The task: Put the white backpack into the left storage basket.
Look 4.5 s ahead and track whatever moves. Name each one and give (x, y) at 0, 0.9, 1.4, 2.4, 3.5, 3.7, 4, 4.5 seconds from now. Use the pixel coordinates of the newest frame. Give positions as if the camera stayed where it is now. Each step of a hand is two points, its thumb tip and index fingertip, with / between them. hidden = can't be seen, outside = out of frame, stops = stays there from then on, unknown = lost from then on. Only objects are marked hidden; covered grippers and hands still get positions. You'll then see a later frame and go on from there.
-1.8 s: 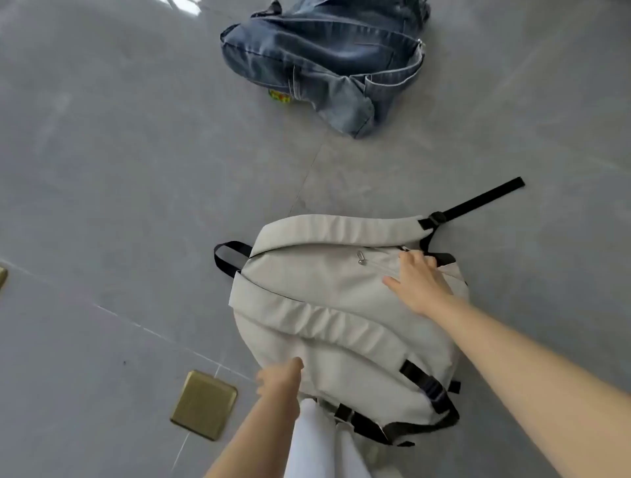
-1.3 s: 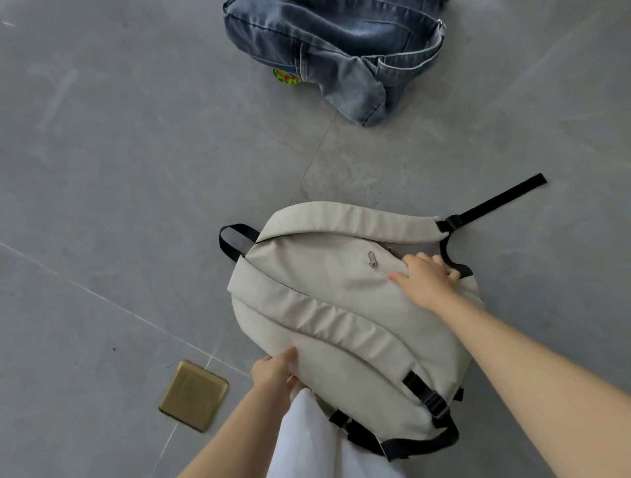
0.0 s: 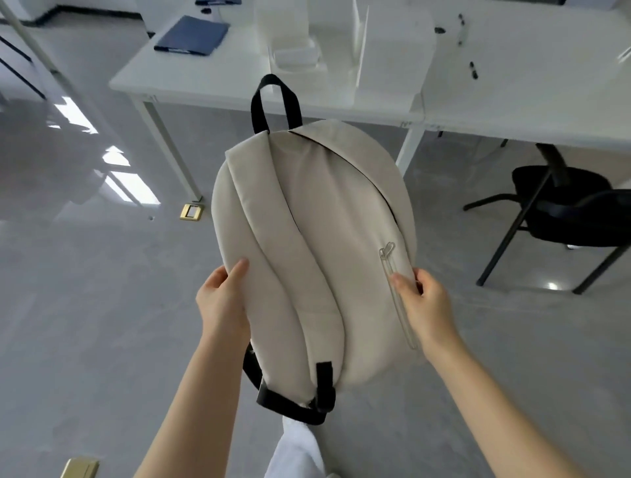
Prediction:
white backpack: (315, 261) (333, 149) (292, 155) (289, 165) (298, 153) (299, 152) (303, 148) (307, 155)
left hand: (247, 261)/(251, 267) (294, 166)/(297, 168) (268, 176)/(270, 175) (262, 165)/(262, 168) (299, 166)/(292, 160) (309, 187)/(294, 174) (301, 183)/(298, 174) (312, 177)/(309, 169)
right hand: (395, 275)/(404, 294) (375, 136)/(381, 145) (317, 135)/(324, 137) (290, 140)/(295, 142) (303, 137)/(303, 139) (305, 133)/(304, 137) (310, 136)/(308, 138) (321, 153)/(318, 151)

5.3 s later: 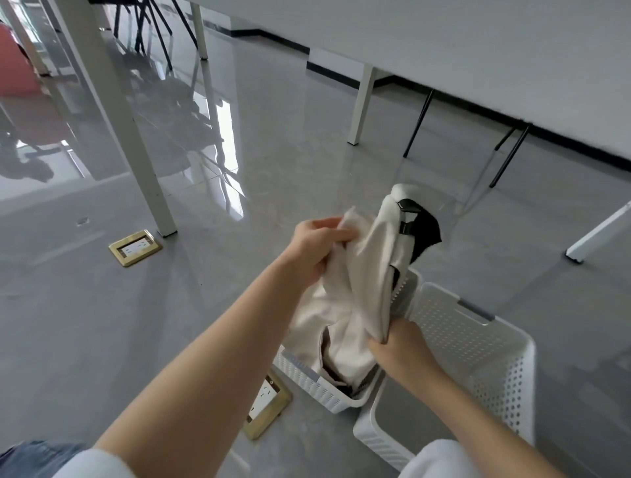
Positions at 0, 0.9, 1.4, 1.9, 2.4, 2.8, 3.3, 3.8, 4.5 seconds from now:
white backpack: (357, 291) (307, 299) (301, 301) (297, 291) (296, 297) (297, 297) (308, 291) (300, 288) (327, 294)
left hand: (352, 242)/(353, 227) (278, 272)/(284, 256) (272, 272)/(272, 266) (259, 257)/(261, 242) (261, 246)/(264, 240) (266, 241)/(272, 240) (285, 252)/(261, 229) (264, 258)/(265, 235) (316, 276)/(312, 231)
right hand: (373, 333)/(385, 346) (353, 256)/(348, 215) (340, 270)/(345, 246) (360, 201)/(360, 181) (326, 317)/(343, 319) (323, 350)/(323, 317) (373, 255)/(383, 243) (340, 284)/(358, 253) (385, 217)/(366, 209)

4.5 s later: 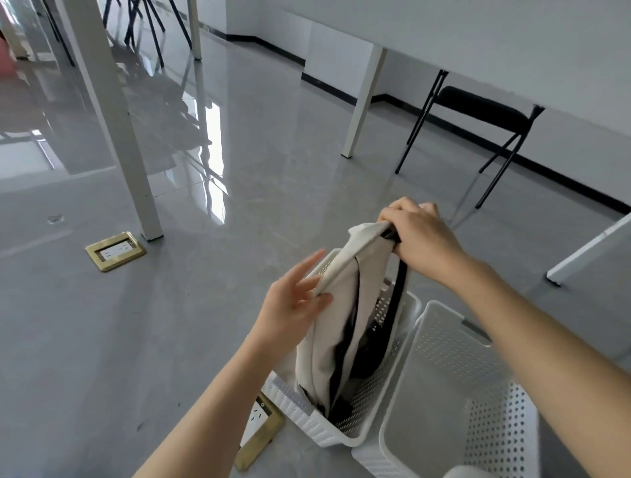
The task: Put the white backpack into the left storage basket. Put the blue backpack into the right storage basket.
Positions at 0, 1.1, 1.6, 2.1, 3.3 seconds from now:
white backpack: (345, 317) (294, 320) (298, 316) stops
left hand: (332, 297)/(332, 249) (250, 321)/(223, 341) outside outside outside
right hand: (402, 236)/(381, 228) (285, 290)/(292, 281) (132, 422)/(133, 387) outside outside

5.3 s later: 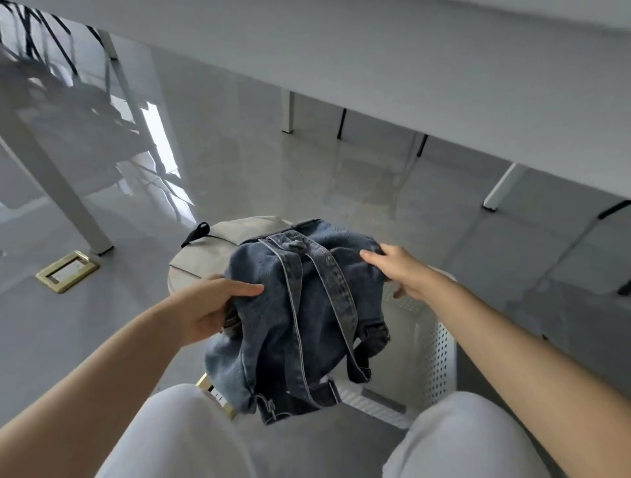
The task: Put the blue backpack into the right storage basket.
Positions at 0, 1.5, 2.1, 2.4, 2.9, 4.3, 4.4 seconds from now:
blue denim backpack: (301, 315) (380, 344) (403, 328) (425, 330) (419, 360) (375, 352) (376, 350)
left hand: (269, 291)/(267, 287) (360, 349)/(371, 327) (372, 368)/(403, 326) (401, 382)/(422, 326) (381, 319)/(394, 288) (374, 314)/(376, 270) (371, 306)/(373, 270)
right hand: (359, 251)/(359, 256) (406, 274)/(407, 284) (417, 272)/(421, 272) (447, 258)/(452, 260) (437, 300)/(443, 300) (386, 256)/(383, 260) (389, 266)/(381, 278)

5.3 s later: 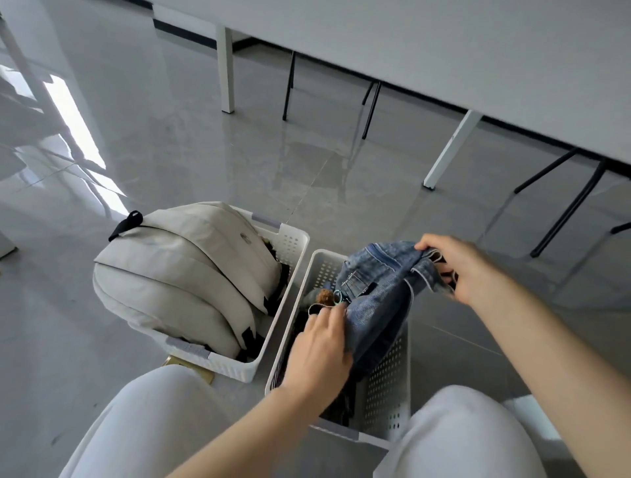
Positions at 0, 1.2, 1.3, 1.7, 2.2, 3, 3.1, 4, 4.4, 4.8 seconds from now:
blue denim backpack: (370, 315) (341, 324) (333, 325) (310, 323) (285, 317) (288, 314) (288, 312) (284, 316) (291, 312) (292, 314)
left hand: (347, 343)/(344, 310) (375, 261)/(379, 247) (371, 278)/(362, 246) (299, 237)/(310, 246) (240, 234)/(242, 239) (244, 242)/(250, 240) (247, 240)/(254, 240) (242, 235)/(248, 235) (253, 227)/(257, 227) (279, 231)/(283, 230)
right hand: (415, 250)/(432, 252) (378, 218)/(386, 226) (354, 210)/(352, 224) (314, 286)/(314, 267) (394, 278)/(396, 288) (320, 365)/(323, 344) (303, 386)/(302, 349) (412, 231)/(410, 229) (358, 362)/(360, 351) (332, 288)/(324, 280)

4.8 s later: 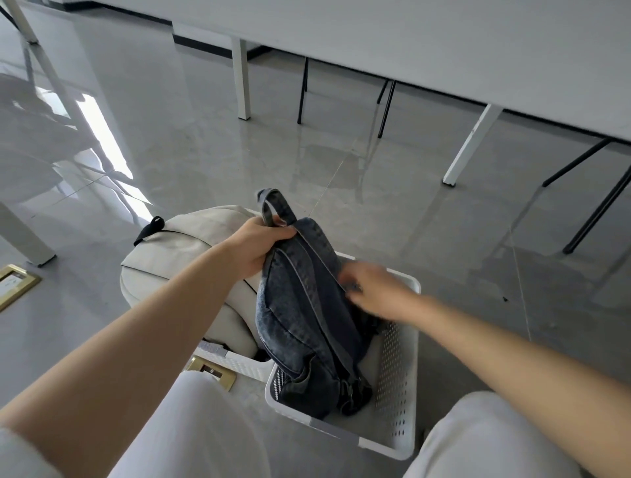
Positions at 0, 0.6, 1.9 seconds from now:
blue denim backpack: (311, 315) (346, 325) (316, 305)
left hand: (296, 233)/(299, 232) (326, 309)/(329, 304) (304, 388)/(324, 317)
right hand: (351, 290)/(342, 281) (405, 226)/(383, 225) (312, 260)/(322, 243)

